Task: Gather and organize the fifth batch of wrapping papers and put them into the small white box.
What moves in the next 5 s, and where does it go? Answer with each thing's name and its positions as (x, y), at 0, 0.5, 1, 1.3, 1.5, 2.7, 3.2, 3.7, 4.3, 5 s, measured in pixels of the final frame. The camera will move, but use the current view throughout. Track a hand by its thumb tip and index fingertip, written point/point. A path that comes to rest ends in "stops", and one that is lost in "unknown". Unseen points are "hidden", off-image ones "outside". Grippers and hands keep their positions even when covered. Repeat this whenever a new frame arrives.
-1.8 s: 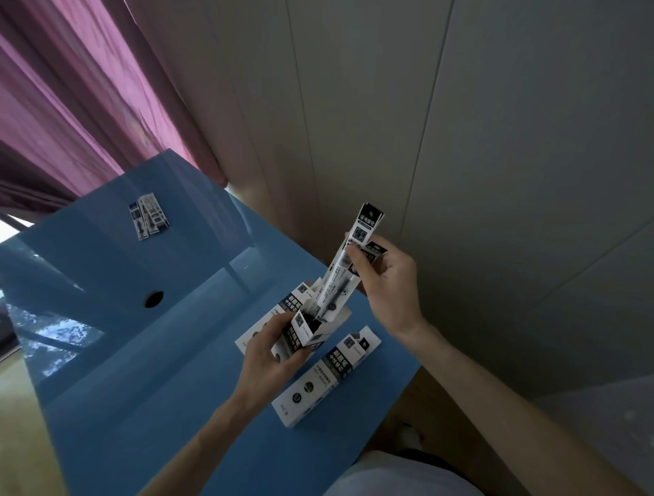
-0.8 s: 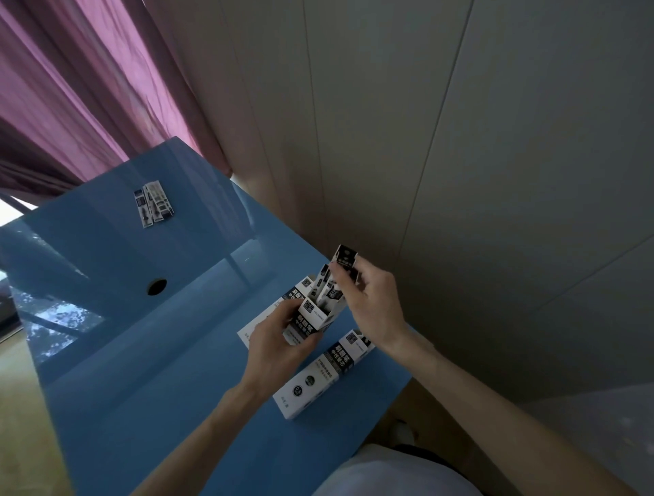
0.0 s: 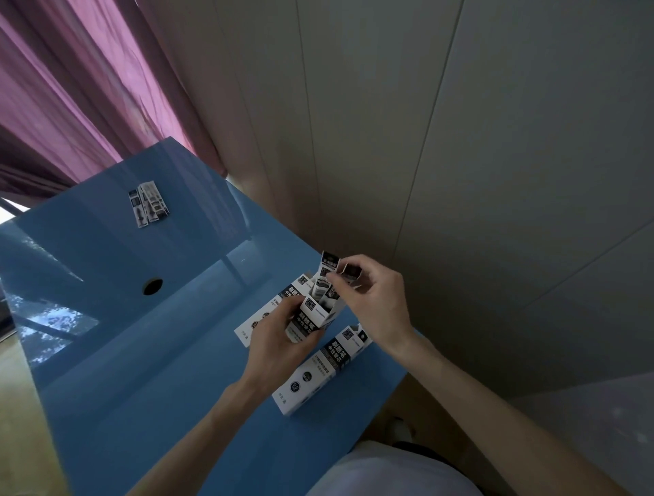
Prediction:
small white box with black band: (304, 321) (303, 320) (307, 316) (310, 320) (310, 322) (315, 332) (318, 334) (315, 331) (318, 328) (320, 336)
bunch of black-and-white wrapping papers: (329, 279) (325, 283) (327, 277) (337, 285) (331, 304) hidden hidden hidden hidden hidden
left hand: (322, 328)/(312, 303) (321, 328)/(310, 301) (324, 325)/(315, 298) (328, 328)/(320, 299) (329, 332)/(321, 301) (331, 344)/(326, 311) (336, 346)/(331, 312) (332, 343)/(325, 311) (335, 340)/(329, 309) (335, 348)/(330, 315)
right hand: (332, 275)/(334, 269) (334, 282)/(336, 269) (331, 282)/(340, 266) (333, 272)/(333, 268) (328, 299)/(324, 291) (335, 311)/(326, 304) (342, 310)/(331, 306) (337, 310)/(332, 302) (344, 310)/(338, 302) (341, 327)/(332, 328)

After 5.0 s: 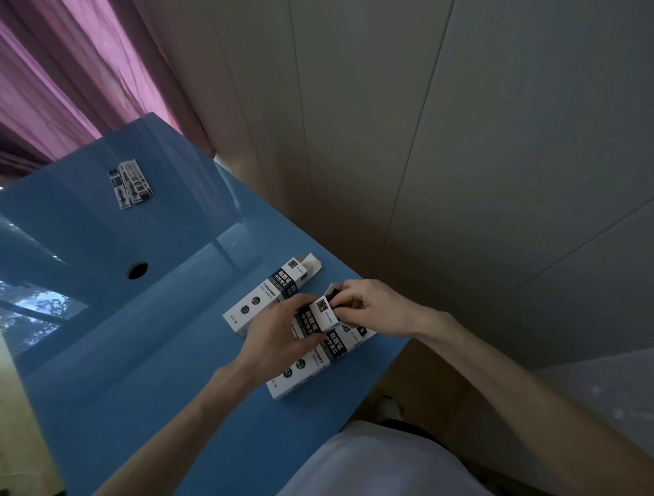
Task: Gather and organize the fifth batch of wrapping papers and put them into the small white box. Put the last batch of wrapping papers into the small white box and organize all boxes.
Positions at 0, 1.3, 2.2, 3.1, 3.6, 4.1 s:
small white box with black band: (310, 320) (312, 318) (305, 305) (292, 328) stops
left hand: (325, 332)/(320, 299) (329, 329)/(324, 297) (323, 315)/(317, 290) (307, 315)/(293, 279) (224, 352)/(189, 320) (82, 458)/(85, 394)
right hand: (332, 311)/(322, 312) (332, 298)/(326, 295) (343, 273)/(332, 281) (333, 307)/(342, 275) (290, 322)/(299, 282) (195, 389)/(223, 354)

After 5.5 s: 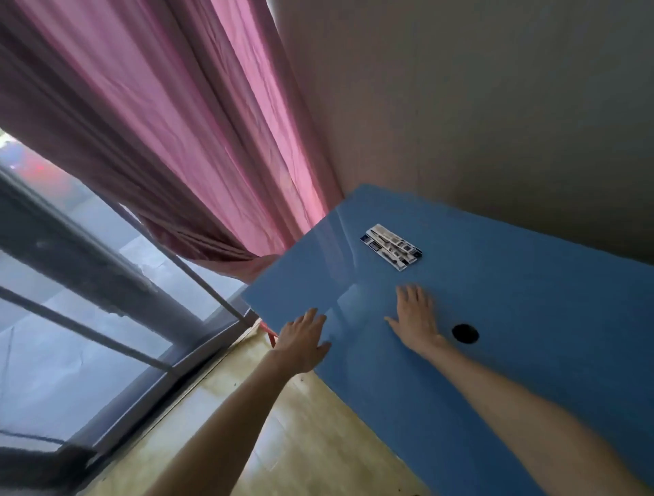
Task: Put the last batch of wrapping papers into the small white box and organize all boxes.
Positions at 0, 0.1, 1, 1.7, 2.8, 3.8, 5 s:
stack of black-and-white wrapping papers: (391, 246) (391, 246) (385, 253) (393, 258) (390, 253) (390, 255) (397, 260)
left hand: (330, 340)/(323, 314) (332, 329)/(330, 306) (357, 251)/(371, 233) (370, 246)/(375, 234) (353, 252)/(355, 249) (366, 258)/(376, 235) (374, 260)/(373, 249)
right hand: (387, 317)/(402, 290) (382, 310)/(402, 281) (392, 266)/(400, 257) (412, 254)/(409, 261) (421, 259)/(423, 256) (393, 267)/(411, 251) (415, 269)/(419, 266)

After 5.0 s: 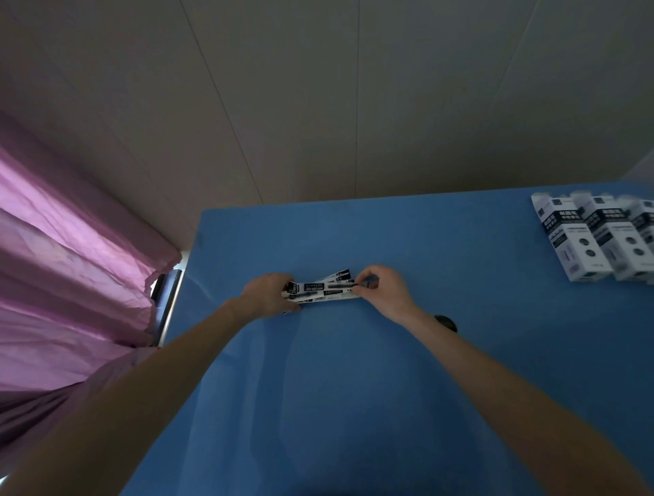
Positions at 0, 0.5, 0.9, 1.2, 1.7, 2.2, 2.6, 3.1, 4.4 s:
stack of black-and-white wrapping papers: (324, 289) (308, 275) (302, 286) (304, 286) (312, 286) (323, 314) (336, 334) (431, 381) outside
left hand: (299, 306)/(288, 292) (294, 295)/(289, 299) (300, 301)/(306, 306) (302, 304)/(309, 307) (313, 310)/(313, 304) (316, 339)/(320, 334) (319, 362)/(324, 364) (408, 412)/(411, 407) outside
right hand: (354, 289)/(357, 285) (378, 280)/(380, 288) (364, 295)/(362, 292) (335, 310)/(334, 304) (337, 310)/(330, 298) (334, 292)/(330, 297) (342, 306)/(345, 318) (444, 351)/(433, 355) outside

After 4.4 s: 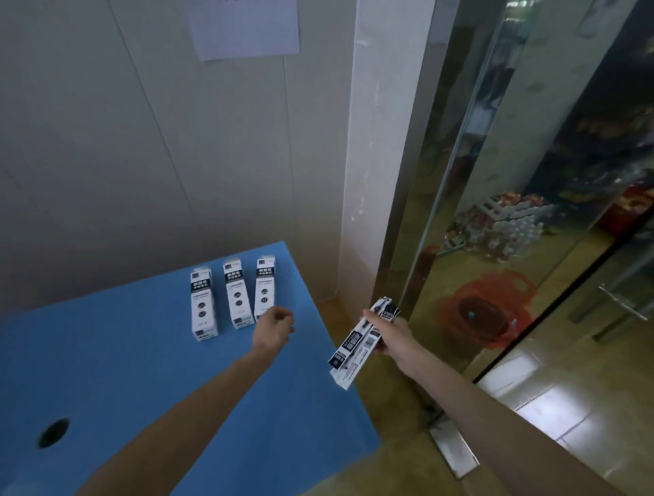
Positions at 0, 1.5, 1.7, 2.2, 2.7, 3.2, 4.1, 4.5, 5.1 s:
small white box with black band: (265, 285) (236, 318) (237, 316) (237, 317) (237, 314) (237, 317) (252, 316) (258, 315) (264, 321)
stack of black-and-white wrapping papers: (362, 343) (277, 317) (274, 319) (274, 316) (277, 315) (282, 278) (265, 239) (267, 234) (272, 243)
left hand: (288, 318)/(291, 318) (258, 342)/(227, 327) (259, 342)/(230, 326) (259, 341)/(233, 325) (260, 339)/(235, 322) (259, 342)/(235, 325) (263, 346)/(244, 321) (271, 342)/(254, 315) (275, 351)/(258, 324)
right hand: (361, 311)/(366, 324) (266, 298)/(274, 302) (267, 304)/(271, 306) (272, 302)/(275, 302) (279, 301)/(279, 297) (284, 267)/(281, 269) (269, 226)/(267, 230) (269, 217)/(266, 221) (274, 226)/(272, 232)

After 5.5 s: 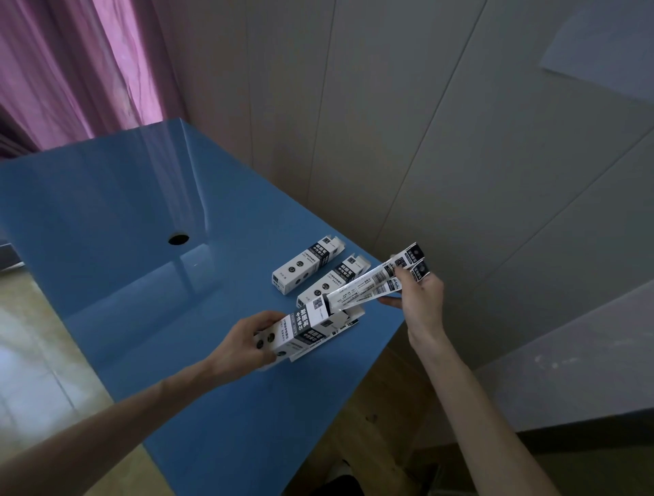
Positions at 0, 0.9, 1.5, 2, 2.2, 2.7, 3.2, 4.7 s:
small white box with black band: (298, 329) (300, 327) (299, 328) (298, 333) (300, 334) (302, 337) (309, 339) (263, 319)
stack of black-and-white wrapping papers: (376, 280) (372, 285) (372, 300) (364, 311) (371, 312) (367, 316) (351, 325) hidden
left hand: (269, 359)/(289, 325) (269, 355)/(292, 323) (265, 354)/(288, 320) (262, 358)/(289, 325) (265, 358)/(290, 325) (270, 365)/(296, 330) (268, 365)/(292, 333) (279, 350)/(261, 319)
right hand: (398, 271)/(388, 273) (392, 270)/(380, 276) (372, 296)/(368, 295) (360, 300)/(360, 300) (371, 297)/(371, 295) (392, 293)/(382, 289) (352, 319)/(353, 308) (334, 347)/(343, 338)

